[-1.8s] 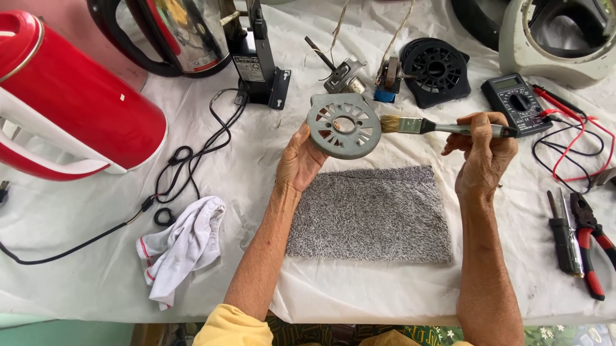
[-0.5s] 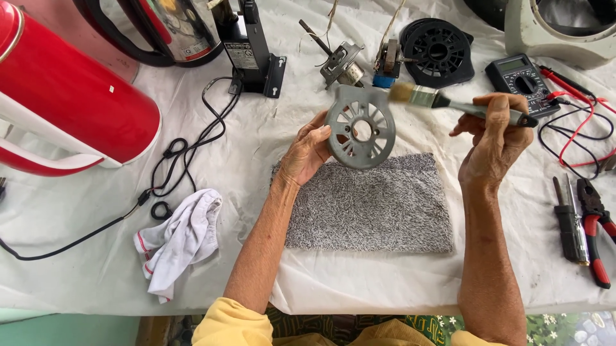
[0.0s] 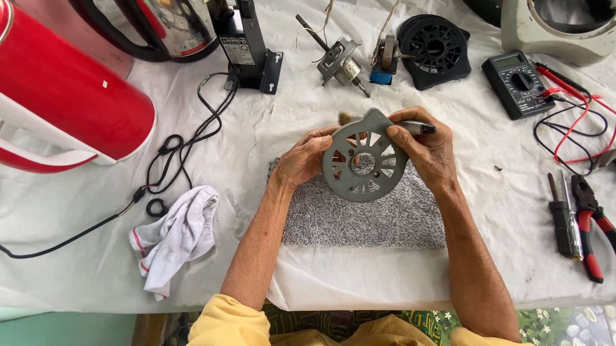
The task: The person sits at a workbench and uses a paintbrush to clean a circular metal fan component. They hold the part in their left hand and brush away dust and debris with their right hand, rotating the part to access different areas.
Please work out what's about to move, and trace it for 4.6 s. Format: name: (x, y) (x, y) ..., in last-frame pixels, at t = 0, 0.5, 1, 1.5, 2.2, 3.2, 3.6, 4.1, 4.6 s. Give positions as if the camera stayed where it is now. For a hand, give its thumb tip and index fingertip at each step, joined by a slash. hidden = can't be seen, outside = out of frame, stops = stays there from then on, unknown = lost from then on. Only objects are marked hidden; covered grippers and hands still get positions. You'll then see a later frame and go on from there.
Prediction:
round grey slotted fan motor cover: (364, 160) (371, 129) (370, 129) stops
paintbrush with grey and black handle: (397, 125) (422, 116) (419, 121) (443, 105) (418, 112) (419, 112) (432, 105) (454, 108) (427, 110)
left hand: (329, 138)/(349, 128) (327, 131)/(351, 119) (330, 139)/(346, 111) (327, 130)/(339, 112) (330, 127)/(340, 107) (340, 135)/(350, 112) (340, 138)/(351, 114) (338, 135)/(348, 111) (336, 133)/(346, 110)
right hand: (383, 128)/(387, 122) (414, 109)/(414, 109) (406, 116)/(410, 114) (462, 100)/(460, 99) (446, 104)/(432, 107) (446, 109)/(436, 105) (460, 102)/(450, 105) (483, 100)/(470, 105) (457, 108)/(445, 106)

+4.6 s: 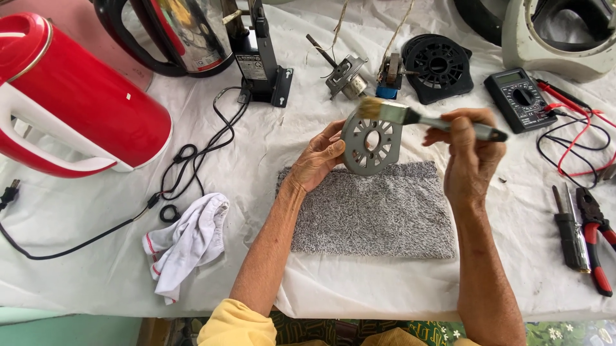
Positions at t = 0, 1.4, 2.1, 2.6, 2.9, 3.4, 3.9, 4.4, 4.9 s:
paintbrush with grey and black handle: (430, 121) (420, 127) (420, 127) (426, 125) (433, 122) (442, 113) (447, 107) (444, 115) (433, 122)
left hand: (343, 143)/(353, 122) (335, 134)/(345, 118) (335, 133)/(343, 117) (337, 134)/(342, 119) (339, 139)/(349, 118) stops
right hand: (459, 120)/(448, 118) (437, 120)/(426, 122) (439, 117)/(428, 122) (447, 120)/(438, 122) (457, 124)/(442, 118) unknown

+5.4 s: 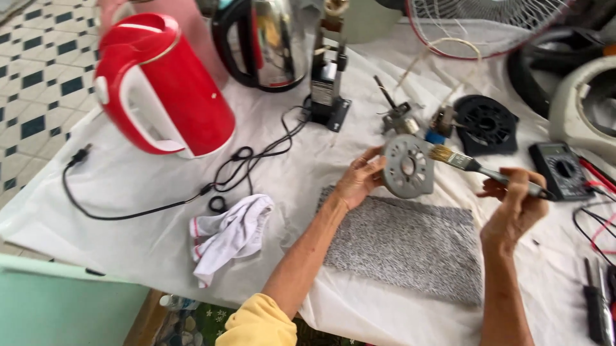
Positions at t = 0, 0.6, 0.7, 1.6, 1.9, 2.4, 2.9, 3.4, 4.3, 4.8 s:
paintbrush with grey and black handle: (487, 172) (469, 172) (471, 172) (474, 174) (478, 174) (474, 177) (474, 179) (472, 182) stops
right hand: (520, 174)/(505, 174) (487, 169)/(475, 170) (491, 169)/(479, 171) (495, 169)/(481, 171) (502, 167)/(487, 171) (494, 169)/(479, 173) (495, 171)/(482, 175) (492, 174)/(478, 179) (496, 177)/(479, 185) (494, 180)/(477, 187)

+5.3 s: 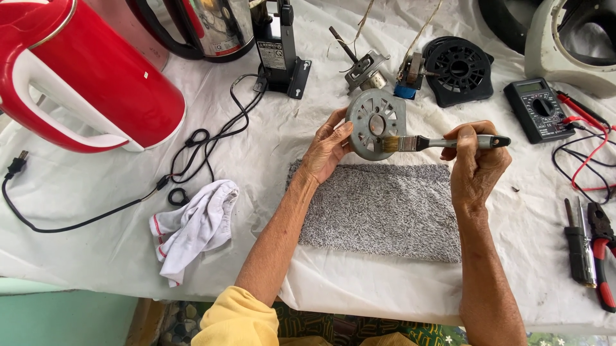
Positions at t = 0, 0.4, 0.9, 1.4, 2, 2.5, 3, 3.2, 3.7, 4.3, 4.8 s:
round grey slotted fan motor cover: (376, 125) (376, 124) (377, 125) (378, 124) (378, 124) (378, 125) (378, 125) (377, 125) (377, 126) (375, 122) (366, 113)
paintbrush with grey and black handle: (442, 143) (441, 143) (434, 141) (433, 141) (435, 137) (448, 133) (450, 132) (452, 131) (458, 129) (475, 119) (460, 128)
left hand: (350, 124)/(355, 109) (350, 124)/(356, 110) (351, 125)/(357, 109) (351, 125)/(357, 109) (352, 125)/(356, 108) (352, 125)/(357, 109) (351, 125)/(357, 112) (351, 126)/(356, 112) (351, 125)/(356, 112) (343, 122)/(349, 106) (330, 118)/(333, 107)
right hand: (466, 130)/(449, 142) (468, 128)/(449, 139) (461, 127)/(444, 136) (460, 127)/(443, 137) (462, 126)/(446, 133) (480, 122)/(461, 130) (483, 123)/(463, 130) (486, 122)/(466, 129) (491, 121)/(472, 127) (503, 119)/(486, 119) (490, 117)/(471, 123)

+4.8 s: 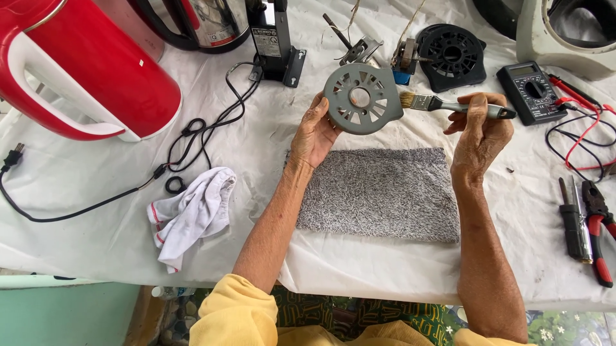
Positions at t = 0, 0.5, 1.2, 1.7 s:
paintbrush with grey and black handle: (452, 107) (384, 143) (379, 151) (379, 151)
right hand: (482, 94)/(464, 103) (397, 146)/(383, 135) (412, 116)/(401, 108) (408, 118)/(400, 103)

